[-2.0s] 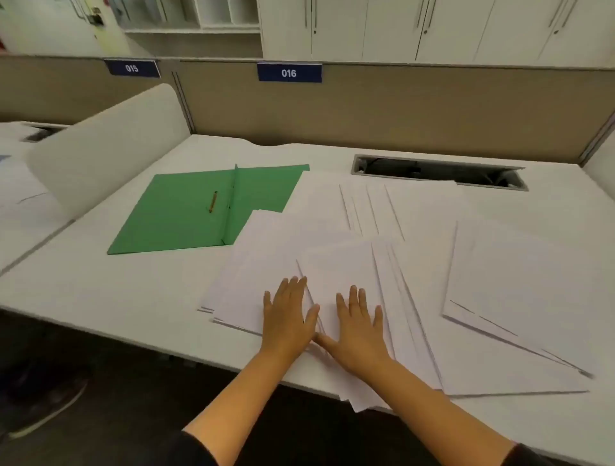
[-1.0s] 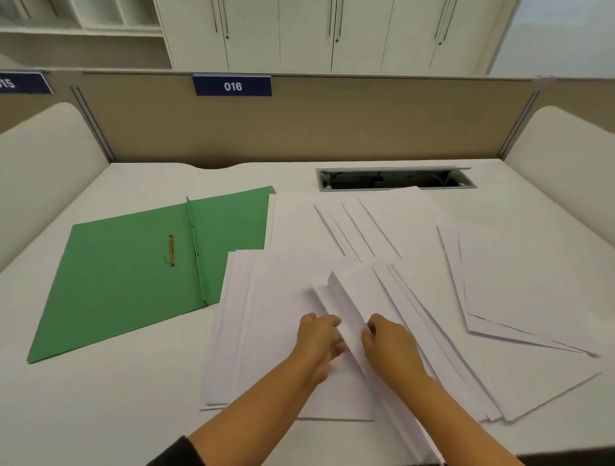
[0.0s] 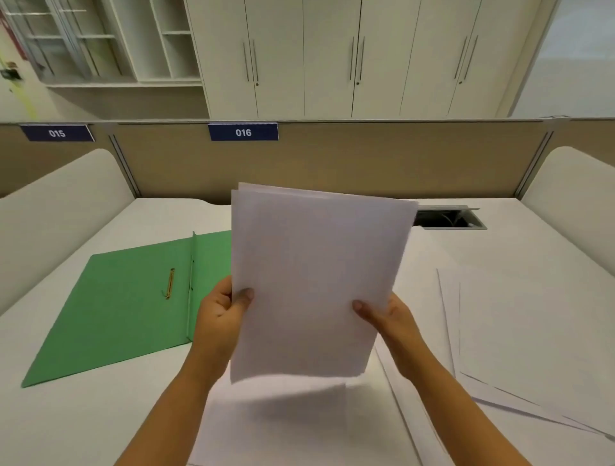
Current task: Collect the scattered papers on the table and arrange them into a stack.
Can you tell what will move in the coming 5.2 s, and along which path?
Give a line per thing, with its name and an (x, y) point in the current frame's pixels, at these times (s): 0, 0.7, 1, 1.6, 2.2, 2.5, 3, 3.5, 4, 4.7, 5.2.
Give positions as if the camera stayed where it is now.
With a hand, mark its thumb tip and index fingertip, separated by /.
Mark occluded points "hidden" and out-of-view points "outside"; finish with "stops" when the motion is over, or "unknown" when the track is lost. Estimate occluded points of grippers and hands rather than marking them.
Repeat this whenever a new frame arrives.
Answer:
stack of white papers: (312, 283) (329, 292) (369, 313) (376, 337) (377, 338) (392, 338) (395, 366) (342, 371) (346, 339) (348, 276) (339, 293)
pile of white sheets: (274, 423) (274, 423) (274, 423) (257, 377) (264, 370) (231, 309) (266, 292) hidden hidden hidden hidden
left hand: (253, 285)/(263, 274) (294, 306)/(284, 290) (258, 312)/(231, 307) (236, 347)/(219, 345) (243, 369)/(233, 356) (208, 315)/(193, 301) (241, 295)/(222, 281) (292, 363)/(283, 349) (298, 326)/(289, 312) (306, 302)/(304, 284) (306, 317)/(299, 296)
right hand: (352, 305)/(356, 283) (342, 305)/(348, 302) (393, 312)/(400, 305) (404, 333)/(413, 328) (406, 338)/(418, 331) (422, 339)/(433, 332) (407, 343)/(409, 340) (374, 347)/(381, 348) (372, 331)/(383, 320) (367, 307)/(380, 286) (361, 327)/(367, 301)

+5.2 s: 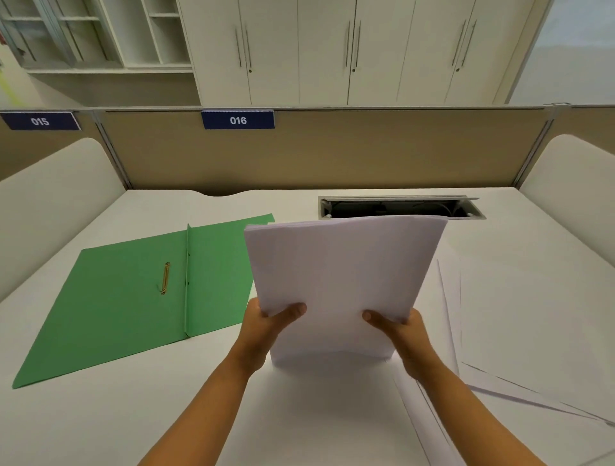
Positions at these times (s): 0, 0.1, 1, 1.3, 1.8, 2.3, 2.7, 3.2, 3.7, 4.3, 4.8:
stack of white papers: (341, 286) (337, 285) (336, 333) (336, 340) (313, 362) (324, 355) (319, 325) (322, 277) (304, 310) (295, 278) (283, 324)
few white sheets: (524, 341) (524, 341) (524, 341) (514, 326) (389, 321) (330, 339) hidden hidden hidden hidden hidden
left hand: (309, 312)/(301, 291) (310, 317)/(302, 296) (308, 351)/(300, 342) (308, 357)/(301, 347) (292, 354)/(297, 354) (291, 363)/(295, 361) (292, 329)/(290, 320) (278, 320)/(280, 312) (270, 304)/(271, 283) (269, 298)/(259, 277) (254, 330)/(244, 317)
right hand: (366, 321)/(370, 294) (361, 312)/(371, 295) (448, 349)/(481, 338) (465, 351)/(474, 322) (340, 353)/(332, 307) (275, 401)/(294, 350) (370, 302)/(395, 286) (361, 293)/(358, 273) (333, 297)/(337, 285) (320, 296)/(328, 273) (398, 312)/(403, 302)

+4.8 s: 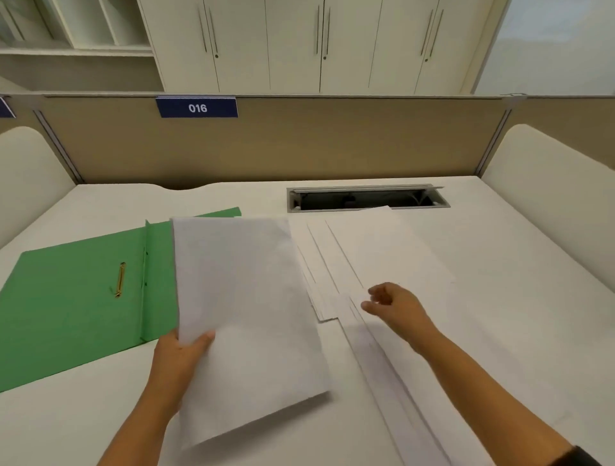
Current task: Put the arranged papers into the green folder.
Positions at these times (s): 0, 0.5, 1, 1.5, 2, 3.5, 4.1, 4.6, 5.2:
stack of white papers: (245, 322) (259, 352) (269, 346) (271, 346) (271, 345) (263, 340) (275, 335) (301, 319) (287, 258)
fanned pile of white sheets: (442, 375) (442, 375) (448, 357) (444, 358) (430, 367) (407, 361) (395, 295) hidden hidden
left hand: (213, 330)/(204, 317) (233, 363)/(220, 356) (244, 359)/(228, 352) (247, 359)/(232, 351) (247, 358)/(231, 352) (246, 353)/(232, 348) (258, 344)/(251, 334) (265, 331)/(263, 328) (222, 286)/(246, 264)
right hand: (362, 303)/(368, 292) (473, 344)/(493, 316) (484, 316)/(488, 319) (486, 320)/(482, 317) (463, 346)/(478, 341) (434, 334)/(442, 326) (433, 278)/(433, 265) (345, 293)/(359, 261) (330, 275)/(336, 255)

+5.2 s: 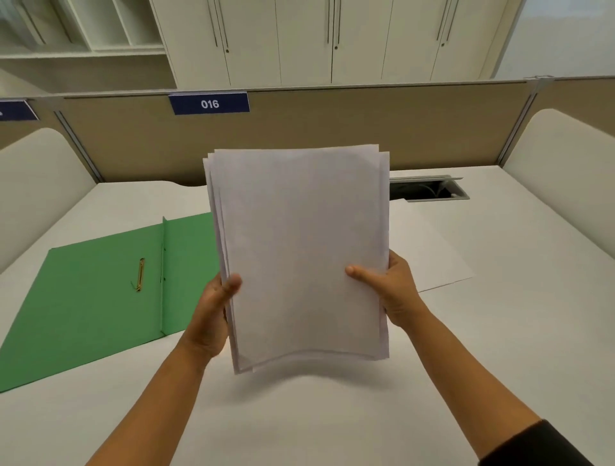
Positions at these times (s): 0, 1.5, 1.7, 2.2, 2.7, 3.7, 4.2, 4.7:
stack of white papers: (303, 255) (283, 268) (280, 269) (251, 293) (250, 315) (269, 324) (278, 331) (251, 319)
thin bunch of white sheets: (423, 245) (423, 245) (423, 245) (423, 245) (408, 243) (327, 286) (281, 318) hidden
left hand: (240, 283)/(263, 260) (259, 305)/(258, 279) (272, 307)/(256, 286) (233, 313)/(222, 307) (230, 333)/(221, 328) (251, 336)/(242, 327) (246, 337)/(251, 343) (216, 340)/(211, 331)
right hand: (347, 271)/(353, 251) (318, 299)/(324, 275) (311, 307)/(323, 286) (358, 270)/(375, 256) (389, 276)/(380, 252) (303, 307)/(290, 293) (236, 377)/(229, 345) (327, 299)/(351, 285)

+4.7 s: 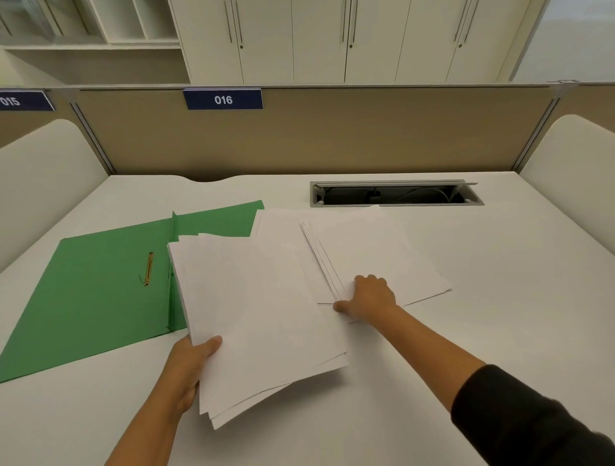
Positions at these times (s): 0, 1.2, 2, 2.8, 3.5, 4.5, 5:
stack of white papers: (258, 319) (299, 340) (329, 244) (322, 264) (348, 250) (328, 326) (354, 262)
fanned bunch of white sheets: (375, 261) (309, 316) hidden hidden hidden hidden hidden
left hand: (222, 338)/(218, 329) (251, 311)/(272, 325) (280, 284)/(282, 277) (278, 249)/(282, 221) (291, 294)/(287, 283) (279, 314)/(274, 319) (284, 283)/(279, 268)
right hand: (335, 302)/(359, 288) (271, 369)/(275, 352) (359, 260)/(364, 240) (359, 261)/(363, 223) (373, 250)/(381, 246) (393, 310)/(399, 321) (419, 272)/(423, 262)

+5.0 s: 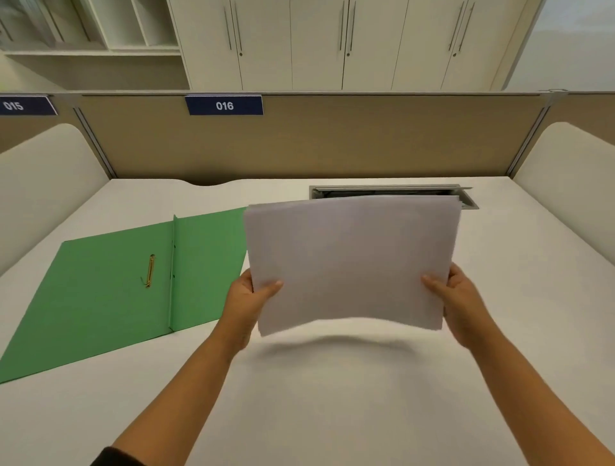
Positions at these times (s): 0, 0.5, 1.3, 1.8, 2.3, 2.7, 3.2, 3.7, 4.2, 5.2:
stack of white papers: (353, 262) (351, 285) (271, 322) (207, 301) (218, 299) (292, 317) (344, 328) (336, 322) (345, 247) (362, 275)
small pile of white sheets: (296, 238) (296, 238) (291, 248) (289, 252) (338, 221) (349, 262) (352, 323) hidden hidden hidden
left hand: (285, 283)/(280, 268) (292, 298)/(288, 278) (242, 330)/(238, 323) (180, 322)/(175, 316) (196, 316)/(190, 313) (278, 324)/(275, 319) (291, 303)/(303, 320) (300, 329)/(298, 315) (306, 279)/(304, 263) (292, 302)/(283, 291)
right hand: (416, 272)/(420, 262) (408, 289)/(408, 276) (316, 234)/(324, 218) (315, 280)/(345, 262) (385, 258)/(389, 254) (399, 299)/(400, 291) (393, 340)/(395, 332) (368, 331)/(396, 310) (377, 264)/(381, 247) (397, 265)/(400, 267)

